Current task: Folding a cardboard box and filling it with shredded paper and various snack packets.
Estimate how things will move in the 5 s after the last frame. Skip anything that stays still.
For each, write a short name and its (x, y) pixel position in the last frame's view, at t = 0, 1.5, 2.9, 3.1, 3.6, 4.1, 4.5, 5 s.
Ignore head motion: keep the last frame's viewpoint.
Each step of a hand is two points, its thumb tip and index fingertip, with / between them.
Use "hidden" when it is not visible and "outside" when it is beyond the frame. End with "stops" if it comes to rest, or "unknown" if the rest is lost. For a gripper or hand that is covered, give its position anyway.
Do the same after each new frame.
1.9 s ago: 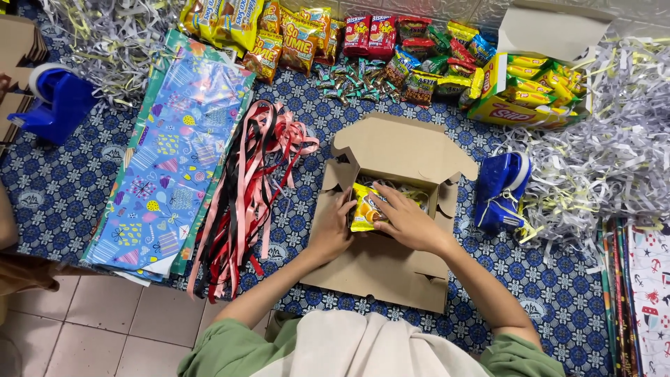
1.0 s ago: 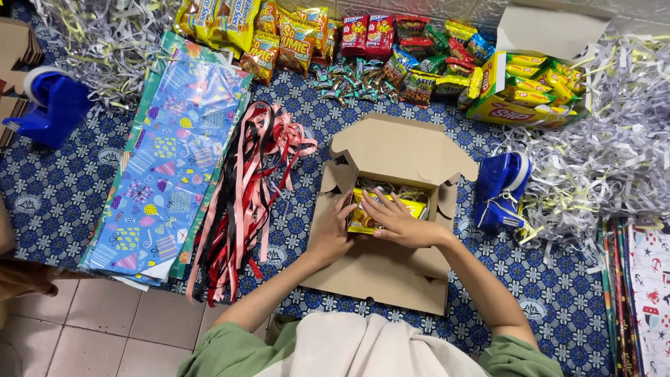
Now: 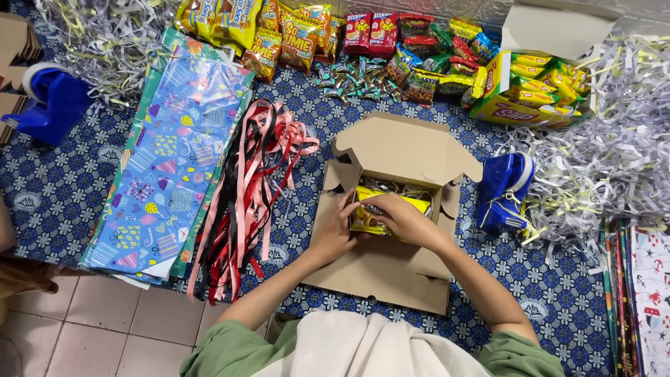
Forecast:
small yellow and brown snack packet: (455, 87) (455, 87) (455, 87) (455, 87) (458, 75) (419, 144) (412, 209) (412, 211)
left hand: (371, 235)/(361, 202) (377, 246)/(385, 236) (390, 243)/(400, 208) (390, 243)/(399, 208) (385, 241)/(398, 206) (393, 241)/(401, 207) (389, 244)/(399, 211) (393, 242)/(400, 213)
right hand: (378, 218)/(369, 203) (395, 219)/(384, 200) (442, 136)/(442, 123) (454, 99)/(458, 80) (459, 82)/(469, 74) (424, 147)/(433, 131) (416, 200)/(414, 188) (411, 198)/(412, 186)

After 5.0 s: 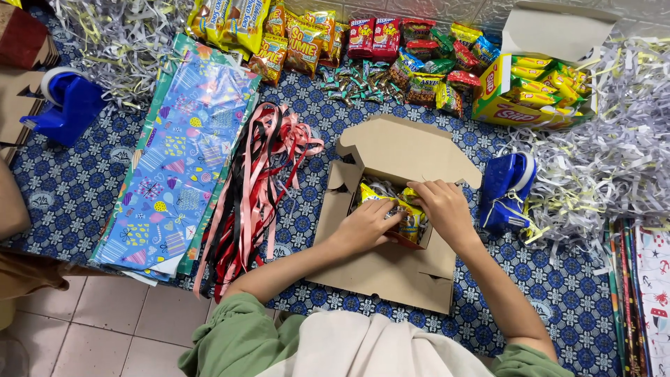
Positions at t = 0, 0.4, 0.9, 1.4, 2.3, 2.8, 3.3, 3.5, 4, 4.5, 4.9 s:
small yellow and brown snack packet: (412, 207) (411, 208) (410, 205) (410, 206) (418, 199) (415, 200) (416, 193) (418, 193) (421, 189) (417, 194) (426, 198)
red Biskuat packet: (360, 35) (360, 35) (360, 35) (360, 35) (360, 35) (360, 35) (360, 35) (360, 35) (364, 33) (382, 101) (404, 178)
left hand: (395, 241)/(403, 212) (393, 240)/(402, 209) (395, 241)/(401, 210) (394, 240)/(400, 210) (395, 243)/(400, 212) (411, 243)/(409, 208) (377, 107)/(381, 111) (360, 59)/(365, 52) (359, 45)/(358, 45) (367, 115)/(370, 117) (389, 200)/(393, 207)
right hand: (413, 196)/(413, 184) (413, 193)/(413, 189) (411, 195)/(416, 183) (412, 192)/(415, 190) (410, 210)/(405, 198) (422, 199)/(416, 188) (425, 198)/(420, 176) (426, 199)/(425, 176) (424, 200)/(424, 177) (410, 200)/(414, 179) (404, 194)/(414, 173)

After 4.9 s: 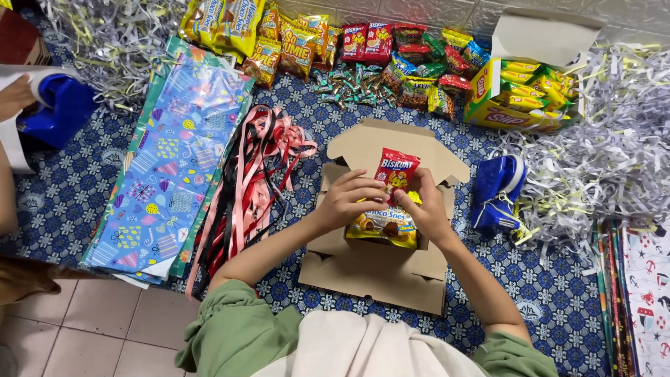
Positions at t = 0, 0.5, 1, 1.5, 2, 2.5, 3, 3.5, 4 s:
red Biskuat packet: (395, 175) (373, 188) (369, 187) (376, 184) (383, 184) (387, 183) (382, 180) (381, 180) (386, 186)
yellow and green Siip packet: hidden hidden hidden hidden hidden (538, 97) (376, 195) stops
left hand: (381, 199)/(385, 205) (372, 223)/(368, 213) (374, 224)/(370, 216) (375, 213)/(371, 199) (371, 203)/(372, 187) (371, 185)/(370, 173) (370, 178)/(368, 172) (369, 181)/(365, 174) (372, 188)/(368, 182)
right hand: (396, 193)/(405, 172) (390, 190)/(387, 181) (378, 186)/(378, 189) (380, 183)/(383, 182) (494, 114)/(488, 102) (534, 105)/(538, 92) (384, 201)/(387, 190) (383, 208)/(384, 197) (381, 200)/(377, 193)

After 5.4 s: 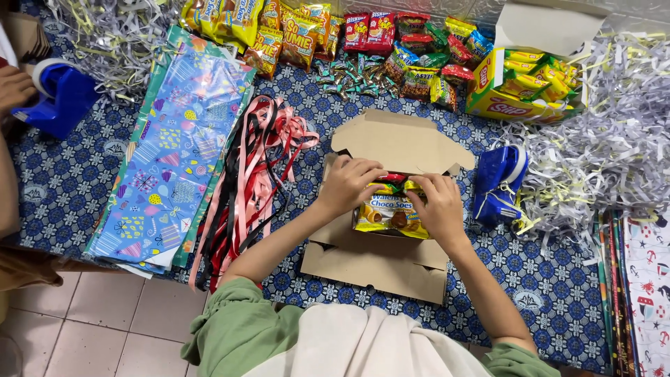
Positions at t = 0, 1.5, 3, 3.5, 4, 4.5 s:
handful of teal and brown candies: hidden (368, 79) (403, 143) (389, 196) (398, 201) (399, 207)
left hand: (384, 187)/(384, 175) (383, 216)/(386, 185) (383, 206)/(386, 184) (381, 200)/(383, 180) (373, 185)/(379, 179) (367, 190)/(373, 186)
right hand: (407, 191)/(410, 176) (367, 99)/(356, 78) (417, 139)/(412, 125) (400, 195)/(395, 180) (409, 204)/(402, 191) (413, 218)/(409, 209)

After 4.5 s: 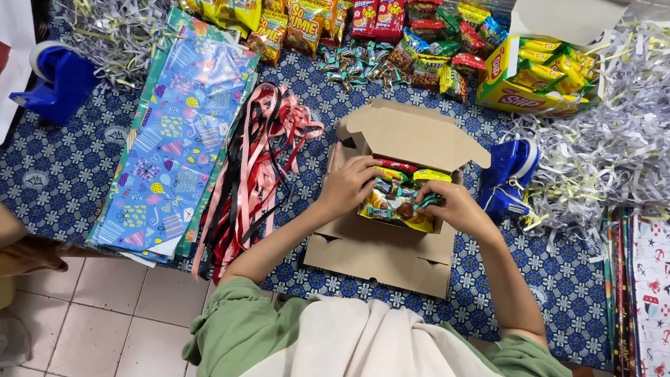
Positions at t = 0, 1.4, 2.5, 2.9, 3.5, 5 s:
handful of teal and brown candies: (408, 199) (396, 205) stops
left hand: (374, 181)/(380, 176) (362, 173)/(367, 171) (365, 191)/(372, 166) (366, 185)/(373, 166) (377, 186)/(380, 176) (377, 184)/(359, 192)
right hand: (421, 211)/(417, 201) (395, 147)/(392, 135) (369, 191)/(372, 184) (381, 189)/(383, 186) (416, 197)/(419, 191) (448, 182)/(472, 180)

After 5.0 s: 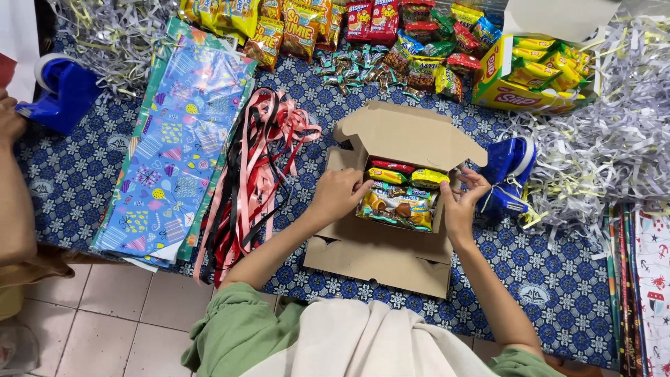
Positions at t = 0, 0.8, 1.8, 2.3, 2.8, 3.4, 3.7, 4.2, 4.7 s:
small cardboard box with patterned lid: (403, 195) (412, 177) (404, 158) (408, 153) (406, 147) (409, 146) stops
yellow Walens Choco Soes packet: (397, 206) (397, 188) hidden hidden (387, 151) (394, 147) stops
red Biskuat packet: (393, 167) (423, 150) hidden hidden hidden hidden hidden hidden hidden
yellow and green Siip packet: (386, 176) (411, 153) hidden hidden hidden hidden hidden hidden hidden
handful of teal and brown candies: (396, 204) (401, 188) hidden hidden (384, 144) (391, 143) stops
left hand: (372, 184)/(354, 192) (358, 169)/(391, 143) (369, 167)/(370, 144) (381, 187)/(381, 184) (383, 186)/(386, 187) (393, 192)/(394, 180) (388, 195)/(397, 182) stops
right hand: (443, 180)/(467, 178) (445, 194)/(448, 194) (398, 206)/(399, 178) (402, 190)/(433, 161) (409, 183)/(433, 157) (417, 182)/(436, 156) (417, 183)/(437, 156) (406, 180)/(433, 156) (408, 177)/(436, 155)

